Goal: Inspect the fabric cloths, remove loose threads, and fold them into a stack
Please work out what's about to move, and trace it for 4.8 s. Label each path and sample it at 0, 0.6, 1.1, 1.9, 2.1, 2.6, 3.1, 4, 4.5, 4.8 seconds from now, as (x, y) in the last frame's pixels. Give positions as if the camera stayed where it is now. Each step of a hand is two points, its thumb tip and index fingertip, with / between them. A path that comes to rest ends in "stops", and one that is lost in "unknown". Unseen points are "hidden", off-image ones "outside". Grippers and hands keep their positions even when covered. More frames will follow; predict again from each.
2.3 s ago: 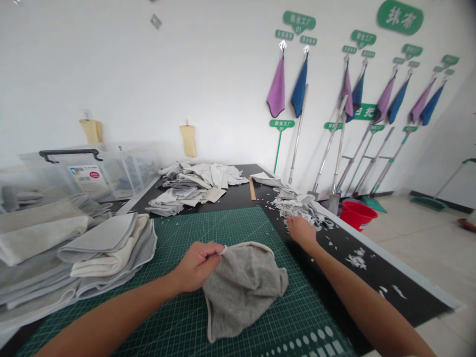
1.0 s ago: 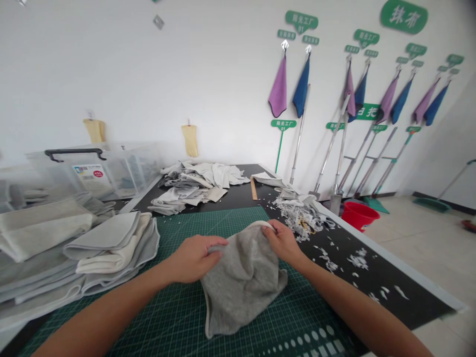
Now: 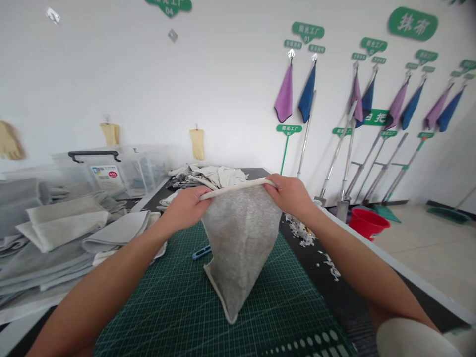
grey cloth with cream backing: (239, 241) (224, 212) (219, 220) (195, 230) (201, 236) (218, 226) (234, 188) (249, 260) (246, 200) (242, 267)
left hand: (212, 198)/(215, 201) (171, 158)/(177, 159) (168, 157)/(174, 156) (180, 163)/(185, 163) (199, 169)/(204, 174) (215, 165)/(213, 181) (201, 139)/(205, 147) (219, 192)/(220, 197) (203, 176)/(207, 178) (198, 268)/(206, 277)
right hand: (265, 185)/(266, 183) (279, 182)/(275, 181) (290, 209)/(291, 212) (297, 211)/(299, 200) (276, 222)/(272, 202) (252, 225)/(250, 230) (287, 169)/(284, 165) (281, 206)/(279, 200) (297, 192)/(294, 186) (315, 279)/(306, 281)

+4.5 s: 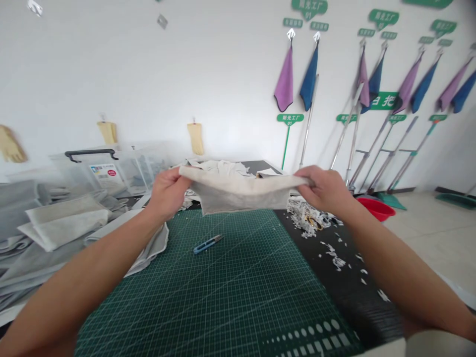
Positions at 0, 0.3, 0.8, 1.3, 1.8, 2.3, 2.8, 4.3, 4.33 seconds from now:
grey cloth with cream backing: (242, 193) (239, 261) (239, 270) (237, 270) (238, 272) (225, 266) (234, 246) (248, 262) (249, 262)
left hand: (195, 170)/(201, 171) (192, 265)/(202, 273) (197, 248)/(188, 266) (203, 253)/(202, 251) (208, 251)/(203, 252) (215, 250)/(219, 237) (210, 233)/(212, 230) (265, 317)/(273, 304) (266, 318)/(275, 303)
right hand: (296, 183)/(294, 177) (316, 272)/(307, 274) (272, 228)/(274, 227) (258, 253)/(253, 241) (257, 245)/(255, 239) (253, 235)/(253, 231) (258, 224)/(260, 225) (263, 228)/(263, 231) (264, 228)/(264, 230)

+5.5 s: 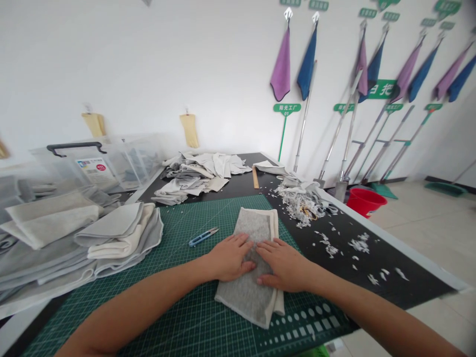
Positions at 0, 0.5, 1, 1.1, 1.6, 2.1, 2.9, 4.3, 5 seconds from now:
grey cloth with cream backing: (251, 264) (250, 266) (251, 267) (250, 265) (260, 279) (262, 285) (251, 251) (253, 250) (249, 224)
left hand: (255, 267)/(255, 242) (248, 247)/(244, 230) (240, 235)/(232, 242) (236, 236)/(231, 245) (245, 245)/(242, 250) (245, 258)/(247, 268) (232, 247)/(236, 250) (235, 245)/(234, 225) (221, 232)/(219, 223)
right hand: (258, 283)/(253, 252) (267, 298)/(263, 280) (260, 249)/(277, 254) (261, 249)/(275, 251) (269, 252)/(265, 256) (277, 250)/(269, 242) (277, 239)/(273, 236) (261, 230)/(260, 223) (262, 210)/(265, 207)

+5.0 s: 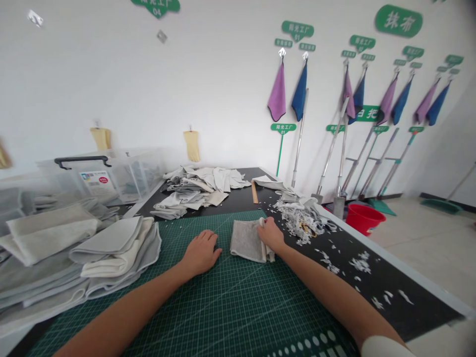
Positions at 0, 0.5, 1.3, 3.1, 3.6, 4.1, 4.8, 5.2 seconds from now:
grey cloth with cream backing: (249, 241) (239, 227) (224, 234) (110, 235) stops
long light grey cloth: hidden hidden hidden hidden hidden (164, 209) (204, 199) (203, 220)
right hand: (262, 226)/(265, 223) (251, 212)/(258, 212) (236, 224)/(233, 216) (166, 214)/(164, 216) (170, 222)/(171, 218) (163, 217)/(166, 211) (213, 181)/(209, 178) (214, 187)/(214, 186)

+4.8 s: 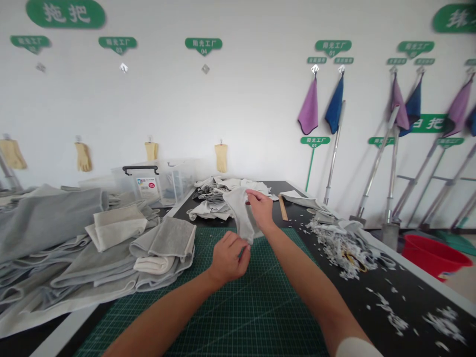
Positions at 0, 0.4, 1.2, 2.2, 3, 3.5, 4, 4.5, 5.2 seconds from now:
long light grey cloth: (241, 212) (243, 233) (219, 245) (205, 245) (205, 222) (209, 224) (213, 226) (213, 228) (218, 235)
left hand: (246, 249)/(248, 248) (227, 215)/(226, 207) (214, 210)/(204, 192) (172, 198)/(168, 188) (155, 191)/(146, 186) (155, 195)/(141, 195) (159, 198)/(149, 195) (155, 199)/(146, 195) (166, 206)/(168, 194)
right hand: (250, 195)/(245, 191) (255, 202)/(253, 201) (248, 210)/(242, 212) (242, 234)/(243, 233) (271, 208)/(274, 208) (270, 205)/(271, 203) (273, 199)/(276, 205) (278, 196)/(275, 200) (279, 205)/(282, 207)

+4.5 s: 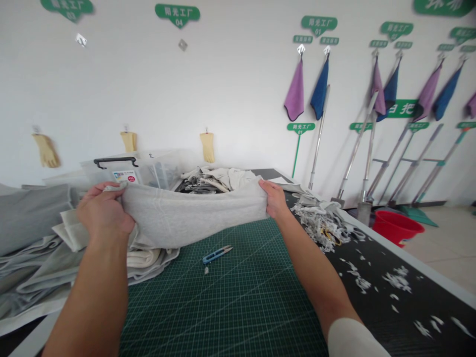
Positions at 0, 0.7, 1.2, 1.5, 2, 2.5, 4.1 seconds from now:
long light grey cloth: (193, 216) (200, 223) (202, 221) (202, 222) (203, 225) (205, 216) (204, 219)
left hand: (126, 190)/(114, 186) (141, 197)/(142, 185) (139, 197)/(136, 188) unknown
right hand: (260, 181)/(258, 185) (262, 190)/(266, 192) (264, 190)/(268, 192) (262, 186)/(267, 189) (271, 183)/(271, 186) (282, 178)/(272, 182) (267, 183)/(266, 180)

